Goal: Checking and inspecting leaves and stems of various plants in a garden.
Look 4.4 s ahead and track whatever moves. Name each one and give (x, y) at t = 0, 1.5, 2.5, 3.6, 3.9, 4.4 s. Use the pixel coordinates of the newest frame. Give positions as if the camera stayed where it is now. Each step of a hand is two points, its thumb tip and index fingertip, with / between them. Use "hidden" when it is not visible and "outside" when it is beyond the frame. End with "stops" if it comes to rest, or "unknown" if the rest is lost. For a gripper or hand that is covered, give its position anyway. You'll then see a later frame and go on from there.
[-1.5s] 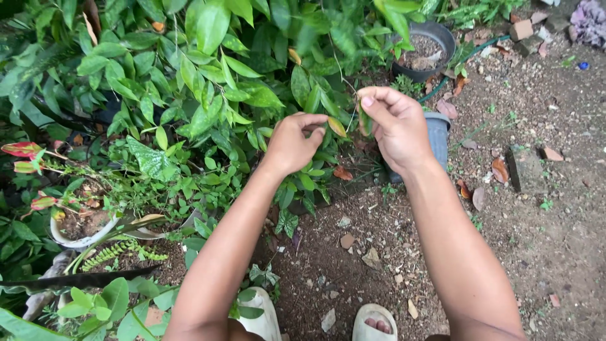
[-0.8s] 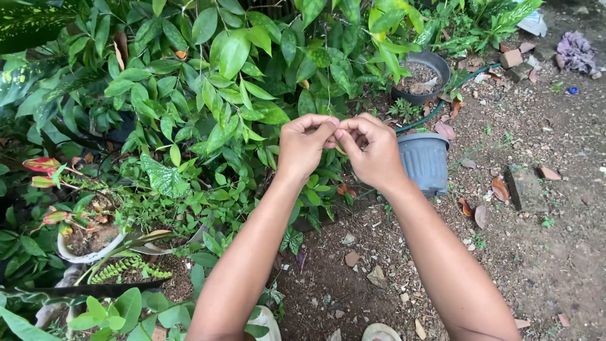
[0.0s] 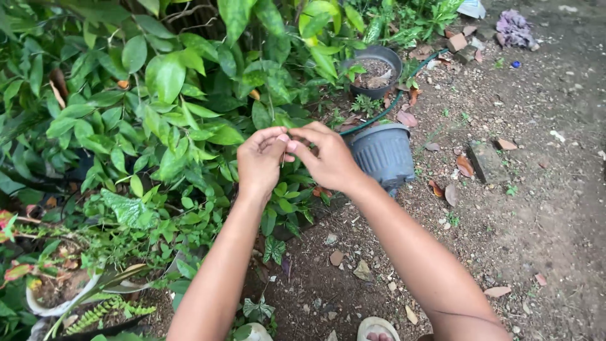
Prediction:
small yellow leaf: hidden (327, 119) (327, 119) (327, 119) (329, 116) (314, 124)
thin leafy shrub branch: (282, 131) (302, 96) (306, 85) (288, 115) (288, 114) (300, 81)
left hand: (285, 136)/(287, 130) (291, 151)/(295, 139) (308, 88)/(297, 81) (290, 122)/(289, 117) (282, 123)/(283, 123) (280, 139)/(282, 137)
right hand: (295, 145)/(292, 131) (362, 99)/(359, 85) (324, 132)/(323, 127) (337, 102)/(331, 98) (335, 126)/(331, 118) (321, 124)/(321, 116)

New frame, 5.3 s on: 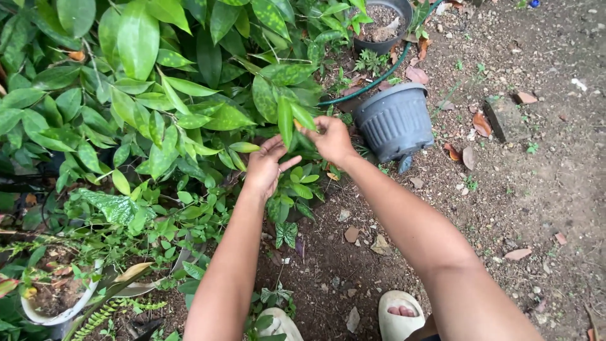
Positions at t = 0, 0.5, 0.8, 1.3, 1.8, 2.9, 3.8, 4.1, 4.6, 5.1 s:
small yellow leaf: (298, 125) (300, 147) (310, 144) hidden hidden hidden hidden hidden hidden hidden
left hand: (283, 146)/(286, 137) (291, 151)/(287, 145) (298, 159)/(295, 152) (247, 163)/(248, 154) (261, 171)/(249, 151) (281, 213)/(280, 199) (295, 200)/(295, 198) (241, 226)/(240, 230) (176, 231)/(171, 240) (289, 198)/(281, 201)
right hand: (306, 131)/(308, 127) (302, 147)/(301, 149) (317, 147)/(316, 142) (312, 147)/(312, 134) (303, 175)/(298, 159) (333, 185)/(328, 176) (321, 175)/(319, 166) (317, 171)/(314, 162) (318, 168)/(315, 161) (365, 157)/(358, 152)

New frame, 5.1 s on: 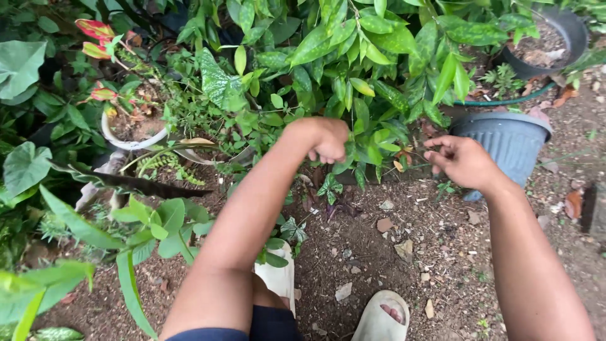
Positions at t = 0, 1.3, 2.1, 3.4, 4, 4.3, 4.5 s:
guava sapling with broad oval leaves: (156, 229) (156, 229) (163, 193) (174, 175) (168, 175) (172, 174) (176, 174)
small oval green leaf: hidden hidden hidden hidden (289, 192) (301, 175) (302, 171)
left hand: (342, 159)/(332, 159) (327, 136)/(330, 126) (231, 227)/(237, 218) (214, 179)/(209, 177) (212, 182)/(208, 181) stops
right hand: (430, 157)/(424, 149) (376, 126)/(372, 124) (258, 191)/(256, 191) (250, 185)/(247, 173) (279, 189)/(279, 187) (294, 169)/(293, 168) (295, 164)/(294, 162)

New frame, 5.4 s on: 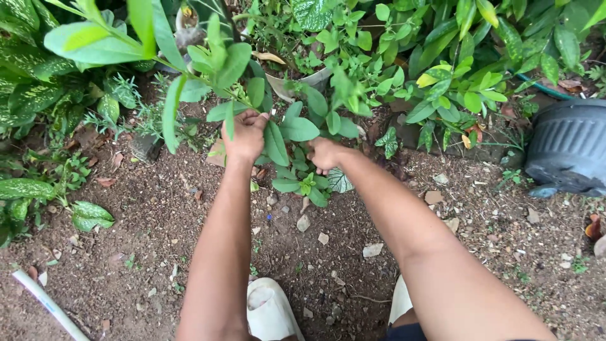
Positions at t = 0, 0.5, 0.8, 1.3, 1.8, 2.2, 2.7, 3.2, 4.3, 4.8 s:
left hand: (265, 114)/(260, 117) (270, 119)/(268, 120) (271, 118)/(269, 119) (275, 121)/(273, 121) (277, 124)/(274, 122) (274, 124)/(269, 123) (270, 125)/(267, 125) (273, 124)/(270, 126) (276, 127)/(273, 131) (275, 127)/(272, 131)
right hand: (311, 156)/(308, 143) (302, 146)/(297, 146) (303, 144)/(294, 138) (300, 146)/(291, 139) (304, 143)/(294, 138) (304, 140)/(298, 133) (333, 173)/(334, 179) (316, 172)/(321, 174) (296, 141)/(290, 139) (309, 155)/(304, 140)

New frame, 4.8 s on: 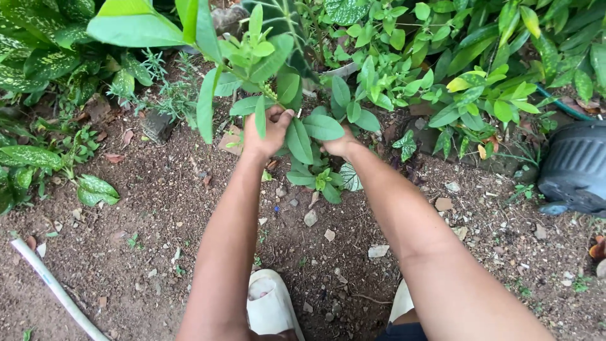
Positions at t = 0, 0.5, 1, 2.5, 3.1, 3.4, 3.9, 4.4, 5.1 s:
guava sapling with broad oval leaves: (263, 88) (272, 80) (272, 84) (272, 89) (286, 96) (256, 89) (256, 89) (271, 83) (265, 71)
left hand: (292, 113)/(288, 117) (295, 107)/(289, 110) (295, 106)/(290, 112) (295, 114)/(288, 116) (275, 148)/(274, 141) (276, 157)/(273, 153) (276, 175)/(275, 177) (282, 136)/(278, 125) (289, 97)/(279, 92)
right hand: (319, 147)/(316, 132) (305, 143)/(305, 147) (303, 122)/(306, 122) (328, 147)/(333, 139) (412, 144)/(413, 138) (379, 148)/(380, 147) (326, 199)/(298, 180) (321, 167)/(307, 167) (312, 102)/(312, 94)

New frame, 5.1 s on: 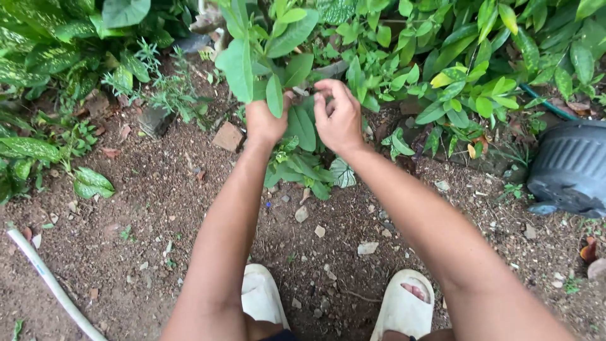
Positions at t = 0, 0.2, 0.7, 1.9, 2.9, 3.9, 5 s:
guava sapling with broad oval leaves: (268, 68) (265, 71) (273, 87) (269, 96) (248, 86) (244, 97) (261, 86)
dark green guava leaf: hidden hidden hidden hidden (373, 169) (367, 196) hidden
left hand: (290, 95)/(282, 90) (286, 99)/(280, 95) (275, 109)/(280, 105) (287, 124)/(282, 114) (282, 118)/(278, 117) (281, 128)/(273, 128) (274, 111)/(273, 106)
right hand: (313, 100)/(313, 92) (311, 98)/(311, 91) (305, 117)/(303, 113) (305, 129)/(309, 131) (349, 125)/(346, 128) (336, 153)/(340, 148) (295, 117)/(292, 114)

